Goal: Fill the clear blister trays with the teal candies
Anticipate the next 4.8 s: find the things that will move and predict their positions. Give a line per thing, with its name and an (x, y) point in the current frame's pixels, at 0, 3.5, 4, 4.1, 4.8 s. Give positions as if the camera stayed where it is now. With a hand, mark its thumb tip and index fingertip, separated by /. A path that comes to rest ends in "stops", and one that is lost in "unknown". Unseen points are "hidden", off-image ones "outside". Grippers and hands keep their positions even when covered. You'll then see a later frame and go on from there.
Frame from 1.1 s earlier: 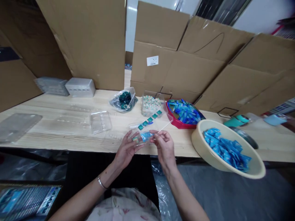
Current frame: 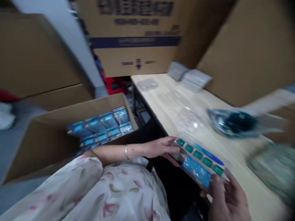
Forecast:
filled blister tray of candies: (201, 163) (72, 128) (72, 128) (72, 128) hidden
left hand: (179, 150)/(186, 144) (72, 134)/(71, 134) unknown

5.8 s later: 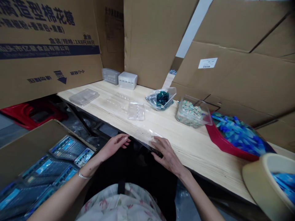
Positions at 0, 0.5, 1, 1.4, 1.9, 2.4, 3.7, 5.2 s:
thin stack of clear blister trays: (136, 111) (136, 111) (136, 109) (133, 111) (141, 131) (144, 137) (128, 140) (141, 139)
clear blister tray: hidden hidden hidden hidden hidden hidden (150, 116) (165, 121)
left hand: (128, 138)/(130, 137) (131, 123)/(132, 116) (132, 120)/(134, 120) (119, 109)/(129, 104) (146, 133)/(141, 114) (151, 138)/(147, 120) (129, 134)/(131, 126) (145, 138)/(145, 125)

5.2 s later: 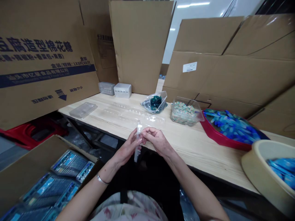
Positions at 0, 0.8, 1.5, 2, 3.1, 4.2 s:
thin stack of clear blister trays: (138, 141) (141, 144) (133, 144) (136, 149) (140, 131) hidden
clear blister tray: hidden hidden (152, 144) (168, 133) (169, 143) (169, 143)
left hand: (141, 139)/(140, 129) (144, 142)/(141, 130) (131, 135)/(135, 129) (134, 139)/(139, 134) (130, 132)/(130, 129) (129, 123)/(132, 118)
right hand: (142, 133)/(142, 135) (146, 136)/(145, 138) (172, 135)/(171, 137) (175, 134)/(176, 137) (196, 163)/(186, 156) (173, 137)/(174, 132)

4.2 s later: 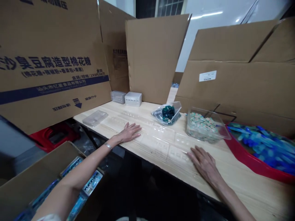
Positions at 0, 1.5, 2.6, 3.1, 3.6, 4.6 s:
thick stack of clear blister trays: hidden hidden hidden (133, 96) (141, 102) (145, 153)
left hand: (139, 135)/(142, 129) (114, 114)/(112, 110) (133, 100)/(135, 96) (133, 101)/(135, 97) (139, 106)/(139, 103) (149, 150)/(146, 136)

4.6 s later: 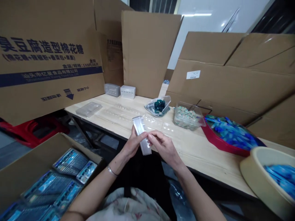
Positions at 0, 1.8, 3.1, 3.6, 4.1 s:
thick stack of clear blister trays: (142, 135) (149, 142) (146, 145) (158, 148) (156, 147)
right hand: (150, 137)/(147, 137) (155, 137)/(154, 139) (201, 150)/(196, 151) (170, 143)/(167, 141) (165, 139)/(163, 142)

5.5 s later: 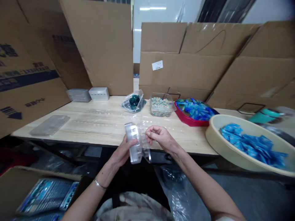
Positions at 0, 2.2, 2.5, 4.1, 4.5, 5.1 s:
thick stack of clear blister trays: (133, 143) (108, 103) stops
left hand: (136, 139)/(137, 134) (68, 112)/(70, 114) (87, 127)/(89, 126) (142, 109)/(141, 101) (142, 105)/(142, 103) (135, 94)/(136, 98)
right hand: (148, 132)/(148, 135) (158, 141)/(150, 136) (159, 145)/(154, 140) unknown

